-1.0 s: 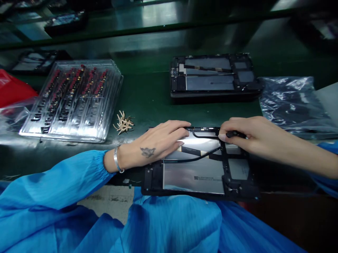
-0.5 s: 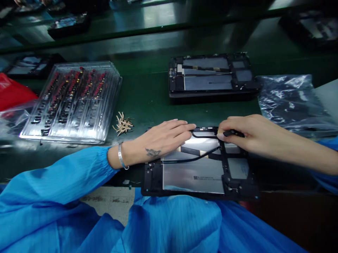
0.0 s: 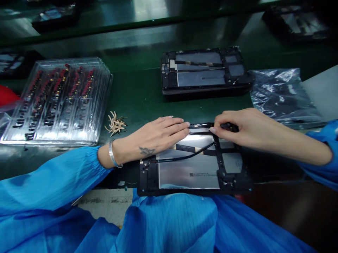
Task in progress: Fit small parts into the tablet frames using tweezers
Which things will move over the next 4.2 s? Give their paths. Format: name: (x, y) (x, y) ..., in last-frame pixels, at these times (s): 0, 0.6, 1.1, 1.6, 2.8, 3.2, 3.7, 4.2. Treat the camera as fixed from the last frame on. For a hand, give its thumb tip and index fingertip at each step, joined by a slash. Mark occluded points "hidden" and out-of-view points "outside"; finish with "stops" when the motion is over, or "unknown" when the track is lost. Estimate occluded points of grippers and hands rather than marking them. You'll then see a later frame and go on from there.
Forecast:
black tweezers: (229, 127) (224, 129) (221, 130) (260, 217) hidden (317, 136) (288, 129) hidden
black tablet frame: (194, 159) (194, 159) (194, 159) (194, 159) hidden (241, 119) (222, 126) (191, 148)
thin black flex cable: (200, 133) (199, 132) (200, 129) (221, 130) hidden hidden hidden hidden
left hand: (178, 141)/(187, 132) (177, 141)/(189, 132) (187, 135)/(196, 131) (194, 128)/(202, 125) unknown
right hand: (212, 129)/(217, 134) (213, 130)/(215, 134) (212, 130)/(214, 134) (306, 201)/(204, 179) outside (273, 116)/(268, 103) (252, 112)/(249, 100) unknown

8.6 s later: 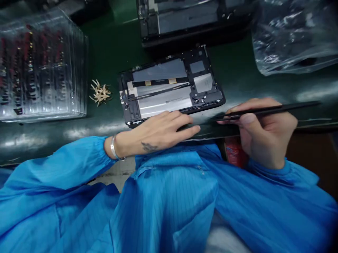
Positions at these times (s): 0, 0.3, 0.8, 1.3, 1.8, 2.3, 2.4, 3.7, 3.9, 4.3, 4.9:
black tweezers: (267, 110) (268, 112) (232, 133) (231, 132) (231, 134) (250, 130) (250, 131) outside hidden hidden hidden
left hand: (184, 129)/(196, 128) (178, 135)/(193, 128) (176, 133)/(186, 126) (179, 128)/(188, 122) (177, 131)/(185, 125) (181, 138)/(190, 133) (184, 138)/(193, 133) outside outside unknown
right hand: (238, 114)/(231, 110) (239, 113)/(236, 110) (209, 134)/(204, 130) (209, 134)/(204, 132) (209, 136)/(204, 132) (220, 130)/(217, 126) (221, 130)/(217, 127) outside unknown

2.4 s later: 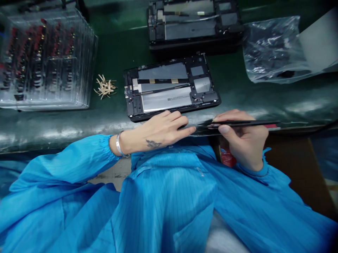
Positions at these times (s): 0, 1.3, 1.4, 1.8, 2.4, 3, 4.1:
black tweezers: (242, 124) outside outside outside hidden (210, 50) (207, 57)
black tablet frame: (171, 86) (171, 86) (171, 86) (171, 86) (176, 87) (181, 112) (181, 112)
left hand: (183, 132)/(191, 129) outside outside outside (157, 68)/(156, 68) (166, 88)/(175, 88) (167, 87)/(174, 89)
right hand: (217, 125)/(214, 121) outside outside outside unknown

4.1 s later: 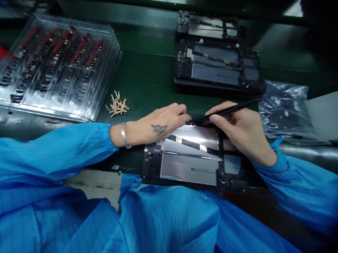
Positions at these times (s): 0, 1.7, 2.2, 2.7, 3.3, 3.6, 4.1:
black tweezers: (230, 110) hidden hidden hidden (235, 96) (230, 104) (211, 120)
thin black flex cable: hidden hidden hidden (41, 27) (219, 88) (211, 91) (194, 109)
beige backing strip: hidden hidden hidden hidden (221, 83) (213, 85) (194, 101)
left hand: (181, 123)/(187, 124) (62, 58)/(57, 52) (48, 48)/(53, 47) (35, 5)/(53, 14) (207, 143)/(208, 137) (206, 112)/(202, 104) (187, 114)/(175, 117)

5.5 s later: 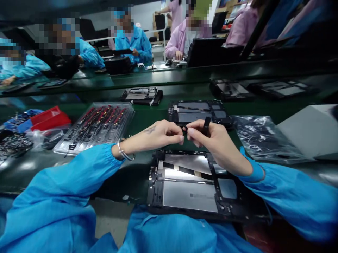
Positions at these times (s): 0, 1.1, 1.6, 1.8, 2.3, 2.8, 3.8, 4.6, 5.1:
black tweezers: (206, 126) (211, 141) (210, 146) (209, 148) (208, 153) (240, 111) (211, 132) (223, 159) (223, 158)
thin black flex cable: (185, 130) (189, 150) (185, 156) (183, 159) (179, 166) (209, 117) (193, 134) (199, 162) (199, 159)
left hand: (184, 138)/(180, 144) (182, 141)/(182, 139) (125, 205)/(128, 203) (126, 208)/(129, 204) (169, 99)/(167, 101) (202, 101)/(193, 108) (192, 113)/(199, 107) (173, 158)/(177, 157) (181, 164)/(186, 158)
right hand: (187, 129)/(185, 132) (189, 141)/(191, 146) unknown

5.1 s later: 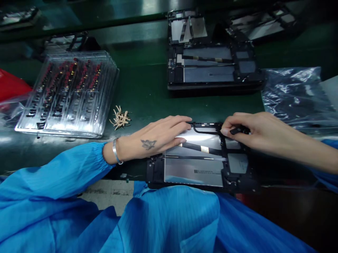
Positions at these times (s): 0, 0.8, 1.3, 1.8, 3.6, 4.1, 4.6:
black tweezers: (239, 130) (237, 129) (237, 127) (232, 129) (336, 125) outside (222, 207)
black tablet frame: hidden hidden hidden hidden hidden (210, 57) (220, 57)
thin black flex cable: (207, 132) (207, 132) (207, 131) (207, 131) hidden hidden (217, 131)
left hand: (186, 141)/(192, 132) (188, 142)/(190, 136) (185, 139)/(194, 132) (179, 137)/(196, 129) unknown
right hand: (224, 133)/(223, 135) (223, 132)/(223, 135) (220, 130)/(223, 133) (220, 131)/(222, 133) (312, 102)/(271, 101) outside/(283, 93) (230, 239)/(181, 192)

